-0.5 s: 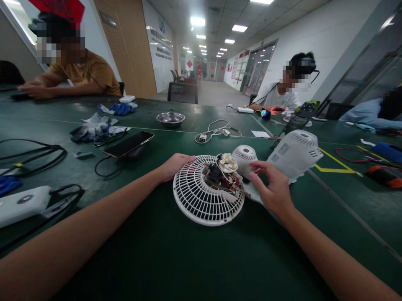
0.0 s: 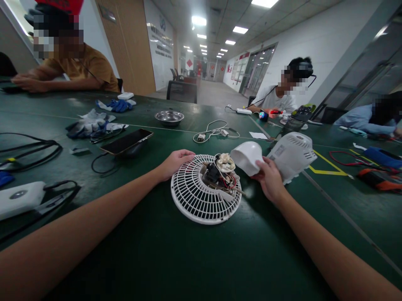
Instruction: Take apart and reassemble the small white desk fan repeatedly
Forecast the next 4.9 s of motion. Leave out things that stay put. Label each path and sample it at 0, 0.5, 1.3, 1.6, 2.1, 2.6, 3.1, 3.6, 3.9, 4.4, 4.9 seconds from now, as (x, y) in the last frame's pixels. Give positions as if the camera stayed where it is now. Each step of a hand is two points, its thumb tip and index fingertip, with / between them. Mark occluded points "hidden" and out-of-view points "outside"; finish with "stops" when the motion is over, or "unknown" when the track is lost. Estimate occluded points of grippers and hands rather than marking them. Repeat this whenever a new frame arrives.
white vented motor cover: (247, 158) (247, 159) (245, 160) (245, 160) (246, 159) (246, 156) (237, 158) (223, 168) (222, 169) (224, 170) (221, 168)
left hand: (195, 157)/(196, 156) (194, 158)/(196, 156) (195, 157)/(196, 156) (195, 157)/(196, 157) (194, 157)/(196, 156) (194, 157)/(196, 156) (194, 157)/(196, 156) (195, 156)/(197, 156) (195, 158)/(201, 156) (208, 184)/(217, 165) (212, 189)/(214, 162)
right hand: (256, 161)/(257, 157) (262, 159)/(247, 162) (259, 161)/(247, 166) (260, 162)/(247, 165) (261, 161)/(248, 163) (259, 164)/(258, 154) (239, 182)/(260, 155) (228, 189)/(239, 161) (226, 191)/(237, 161) (228, 192)/(237, 160) (225, 189)/(236, 159)

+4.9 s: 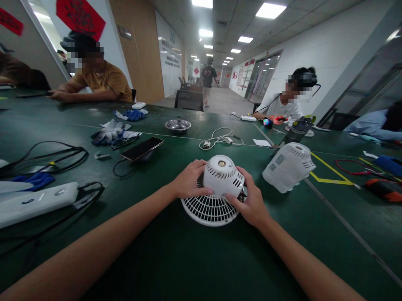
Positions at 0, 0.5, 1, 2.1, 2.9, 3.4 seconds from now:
left hand: (216, 194)/(218, 170) (215, 191)/(214, 172) (216, 199)/(215, 176) (218, 207)/(217, 157) (218, 207)/(222, 166) (216, 213)/(222, 166)
right hand: (227, 195)/(237, 168) (225, 189)/(233, 166) (227, 199)/(237, 173) (228, 205)/(235, 168) (233, 208)/(231, 170) (233, 211)/(231, 172)

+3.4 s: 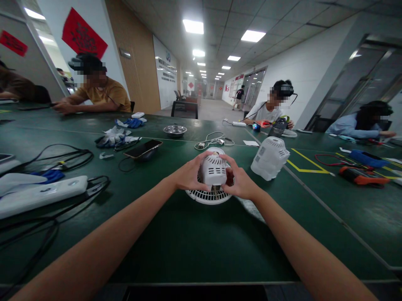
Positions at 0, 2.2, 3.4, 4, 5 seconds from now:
white round fan grille with motor: (209, 186) (213, 167) (206, 162) stops
white vented motor cover: (214, 171) hidden (244, 167) stops
stack of white motor covers: (270, 158) (270, 158) (266, 152) (265, 151) (274, 145)
left hand: (208, 190)/(212, 152) (201, 164)/(198, 164) (194, 162)/(193, 160) stops
right hand: (222, 187)/(219, 156) (234, 162)/(238, 155) (256, 166)/(274, 159) (257, 165)/(273, 159) (260, 158)/(276, 156)

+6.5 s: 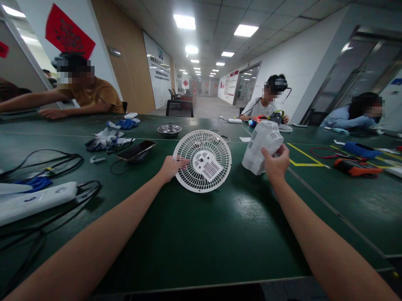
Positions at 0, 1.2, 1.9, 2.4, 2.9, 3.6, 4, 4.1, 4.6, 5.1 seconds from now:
white round fan grille with motor: (202, 161) (202, 161) (202, 161) (202, 161) (202, 161) (202, 160) (203, 161) (204, 162) (199, 169) (197, 179)
white vented motor cover: hidden (275, 131) (238, 155) (235, 161) (235, 161) (234, 159) (230, 157) stops
left hand: (189, 160)/(188, 160) (189, 161)/(188, 159) (190, 160)/(188, 160) (189, 161)/(188, 160) (189, 161)/(188, 160) (189, 161)/(188, 160) (189, 160)/(188, 159) (190, 159)/(188, 159) (170, 146)/(186, 155) (185, 158)/(188, 161)
right hand: (263, 149)/(279, 143) (266, 148)/(289, 138) (235, 164)/(244, 156) (252, 152)/(262, 146) (266, 156)/(283, 144) (236, 163)/(235, 155) (221, 163)/(213, 168) (220, 163)/(212, 165) (219, 168)/(223, 160) (217, 175)/(220, 162)

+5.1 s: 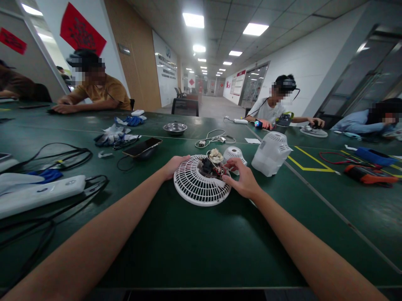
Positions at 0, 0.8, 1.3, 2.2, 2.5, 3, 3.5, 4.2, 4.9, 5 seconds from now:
white vented motor cover: (234, 157) (226, 154) (221, 152) (217, 162) stops
left hand: (191, 157)/(194, 160) (193, 157)/(194, 162) (193, 157)/(195, 162) (200, 166)/(208, 157) (206, 175)/(208, 161) stops

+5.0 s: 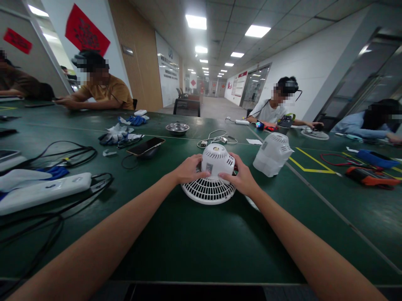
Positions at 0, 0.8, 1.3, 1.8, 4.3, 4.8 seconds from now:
white round fan grille with motor: (209, 181) (209, 181) (209, 181) (209, 181) (216, 164) (211, 162)
white vented motor cover: (218, 161) (218, 164) (218, 164) (218, 165) hidden (249, 164)
left hand: (210, 174)/(211, 161) (215, 183)/(213, 144) (214, 181)/(216, 149) (213, 183)/(216, 150) (202, 158)/(198, 161) (199, 158)/(195, 159)
right hand: (220, 175)/(226, 154) (226, 180)/(227, 151) (228, 181)/(226, 151) (226, 181)/(226, 153) (233, 162)/(235, 153) (251, 163)/(256, 152)

